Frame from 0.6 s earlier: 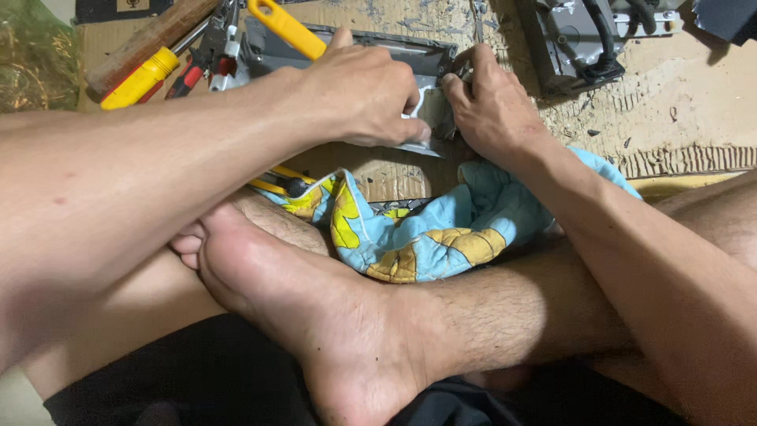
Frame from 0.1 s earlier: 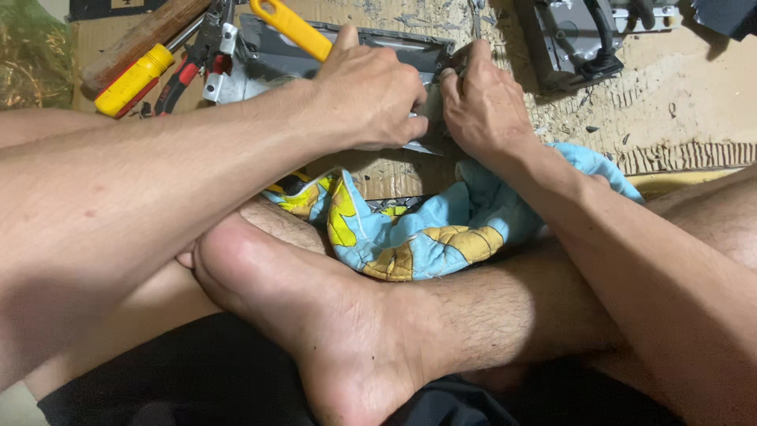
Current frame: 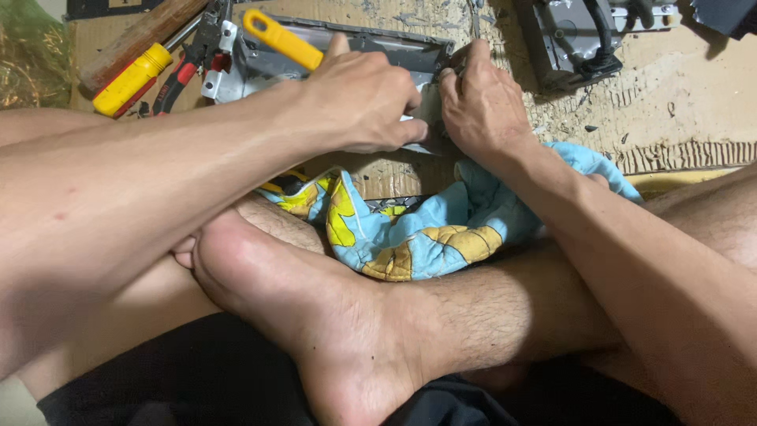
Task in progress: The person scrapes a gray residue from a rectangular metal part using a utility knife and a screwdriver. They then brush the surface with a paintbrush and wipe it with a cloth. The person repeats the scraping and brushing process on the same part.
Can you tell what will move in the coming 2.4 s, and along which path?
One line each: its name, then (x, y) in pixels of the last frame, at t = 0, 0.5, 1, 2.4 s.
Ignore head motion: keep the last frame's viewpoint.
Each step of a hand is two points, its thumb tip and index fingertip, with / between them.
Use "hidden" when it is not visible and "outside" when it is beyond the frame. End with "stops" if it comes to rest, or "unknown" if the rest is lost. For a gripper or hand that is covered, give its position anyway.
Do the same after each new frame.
paintbrush with yellow handle: (309, 57) (306, 58) (308, 73) (323, 36)
left hand: (427, 132)/(402, 124) (421, 127)/(389, 130) (429, 136)/(382, 141) (427, 130)/(393, 122)

